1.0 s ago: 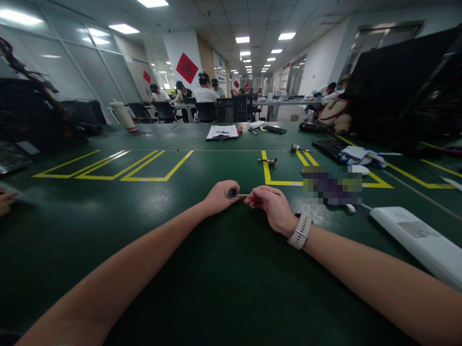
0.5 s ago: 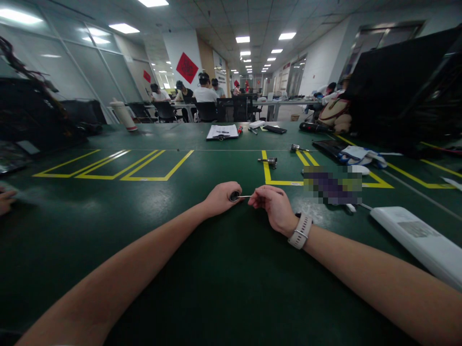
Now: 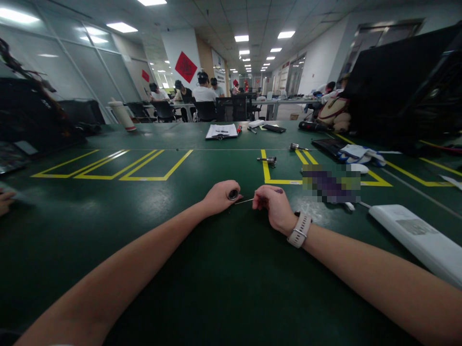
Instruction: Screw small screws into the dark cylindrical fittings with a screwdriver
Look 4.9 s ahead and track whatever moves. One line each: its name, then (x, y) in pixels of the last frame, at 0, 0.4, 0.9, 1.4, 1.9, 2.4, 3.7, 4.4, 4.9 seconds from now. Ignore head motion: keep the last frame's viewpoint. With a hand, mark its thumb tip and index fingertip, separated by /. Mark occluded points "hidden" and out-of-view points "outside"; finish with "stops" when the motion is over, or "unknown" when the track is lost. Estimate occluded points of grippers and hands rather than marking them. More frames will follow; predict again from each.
right hand: (256, 192)/(257, 202) (250, 192)/(248, 200) (249, 192)/(245, 202) (252, 188)/(249, 196) (252, 188)/(249, 197) (249, 191)/(248, 200) (246, 193)/(242, 201) (252, 188)/(249, 197) (250, 191)/(248, 200)

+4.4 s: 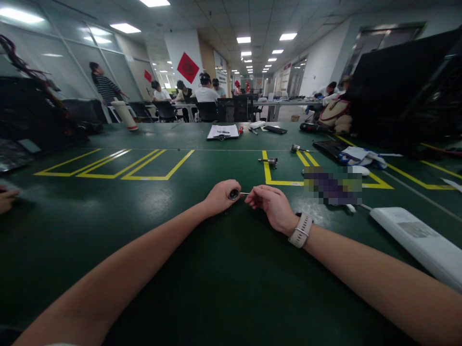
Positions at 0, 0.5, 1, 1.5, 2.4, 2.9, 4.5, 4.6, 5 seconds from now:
purple-handled screwdriver: (253, 194) (257, 196) (255, 195) (254, 197) (258, 198) (264, 192) hidden hidden (306, 133)
dark cylindrical fitting: (234, 194) (235, 196) (234, 195) (235, 195) (234, 194) (229, 196) (274, 172) (275, 172) (272, 169)
dark cylindrical fitting: (295, 148) (295, 148) (295, 148) (295, 148) (295, 148) (295, 148) hidden hidden (296, 131)
left hand: (242, 195)/(237, 197) (240, 195)/(238, 197) (242, 195)/(238, 197) (241, 195)/(238, 198) (243, 195)/(237, 196) (240, 196)/(239, 200) (284, 179)/(279, 175) (284, 179)/(280, 174) (284, 172)/(282, 161)
right hand: (253, 188)/(251, 198) (251, 191)/(250, 201) (254, 189)/(253, 198) (254, 190)/(252, 199) (257, 192)/(257, 202) (263, 186)/(263, 194) unknown

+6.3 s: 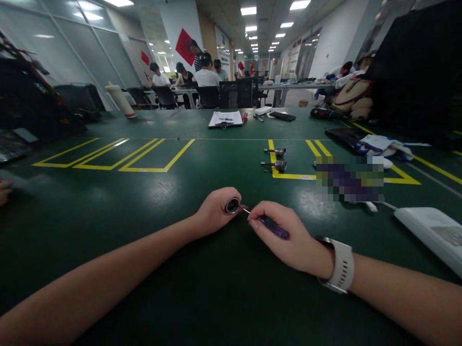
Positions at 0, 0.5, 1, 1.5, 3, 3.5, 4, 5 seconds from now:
purple-handled screwdriver: (261, 219) (268, 211) (264, 210) (265, 222) (269, 210) (270, 207) (267, 212) (269, 212)
right hand: (255, 225)/(250, 225) (260, 211)/(256, 216) (262, 208)/(259, 214) (257, 225)/(254, 231) (269, 208)/(269, 214) (269, 206)/(267, 212) (260, 213)/(255, 218) (262, 211)/(258, 218)

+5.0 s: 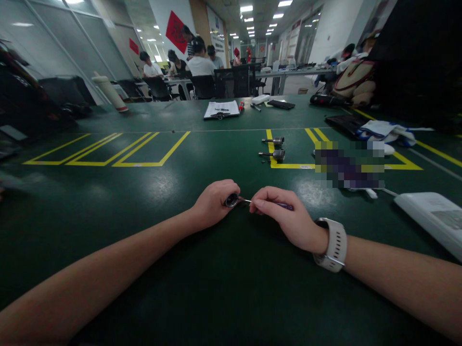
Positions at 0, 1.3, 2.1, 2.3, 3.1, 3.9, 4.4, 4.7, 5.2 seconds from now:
purple-handled screwdriver: (264, 203) (261, 199) (260, 204) (260, 203) (262, 198) (261, 196) (268, 194) (272, 191) (250, 197)
dark cylindrical fitting: (232, 199) (232, 200) (230, 198) (230, 198) (229, 198) (231, 200) (229, 199) (229, 199) (214, 180)
left hand: (241, 199)/(235, 202) (239, 200)/(234, 203) (240, 200)/(233, 202) (238, 199)/(233, 202) (237, 197)/(232, 201) (230, 199)/(233, 201) (230, 198)/(232, 200) (230, 197)/(232, 200) (222, 183)/(220, 179)
right hand: (257, 202)/(253, 210) (259, 195)/(257, 203) (251, 204)/(247, 211) (253, 202)/(247, 210) (258, 192)/(255, 202) (257, 192)/(254, 201) (267, 189)/(267, 198) (268, 186)/(269, 196) (246, 204)/(239, 197)

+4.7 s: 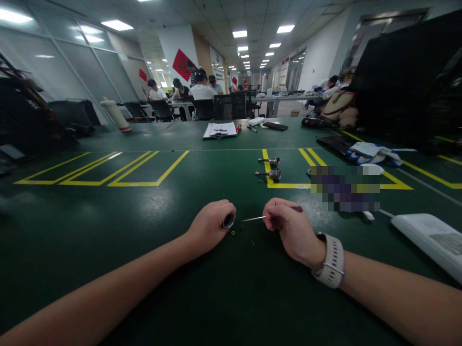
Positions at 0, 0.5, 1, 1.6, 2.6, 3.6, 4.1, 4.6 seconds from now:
purple-handled screwdriver: (271, 214) (249, 220) (249, 285) (247, 262) (285, 229) (288, 228) (283, 227) (281, 229)
dark cylindrical fitting: (228, 221) (214, 201) (188, 180) (193, 205) (211, 217) (219, 225) stops
left hand: (229, 219)/(231, 222) (221, 205)/(220, 201) (207, 179)/(202, 178) (194, 191)/(201, 198) (212, 224)/(221, 202) (221, 233)/(227, 210) stops
right hand: (267, 209)/(268, 220) (245, 227)/(238, 220) (262, 299)/(235, 313) (253, 270)/(241, 275) (274, 217)/(273, 235) (278, 216)/(276, 230) (269, 227)/(269, 227) (269, 226)/(270, 235)

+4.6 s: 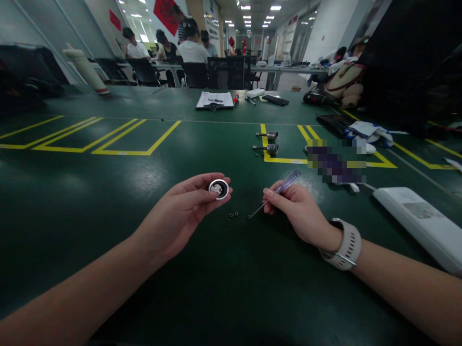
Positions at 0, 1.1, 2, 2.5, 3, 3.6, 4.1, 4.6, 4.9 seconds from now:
purple-handled screwdriver: (276, 194) (271, 239) (278, 239) (269, 204) (263, 221) (271, 238) (265, 251) (266, 202) (261, 207)
dark cylindrical fitting: (219, 189) (230, 206) (228, 209) (221, 185) (227, 193) (235, 207) (230, 213) (216, 183) (218, 184)
small ring-shaped screw: (249, 217) (234, 207) hidden hidden hidden hidden hidden hidden hidden
left hand: (221, 195)/(225, 176) (236, 209)/(240, 195) (237, 208)/(235, 194) (223, 185)/(224, 176) (232, 199)/(228, 179) (239, 210)/(243, 195) (238, 211)/(244, 200) (227, 189)/(220, 173) (223, 188)/(221, 174)
right hand: (265, 191)/(265, 200) (256, 240)/(250, 237) (261, 240)/(254, 240) (255, 202)/(253, 209) (254, 222)/(251, 226) (258, 238)/(251, 235) (251, 246)/(245, 247) (252, 202)/(249, 207) (249, 208)/(247, 214)

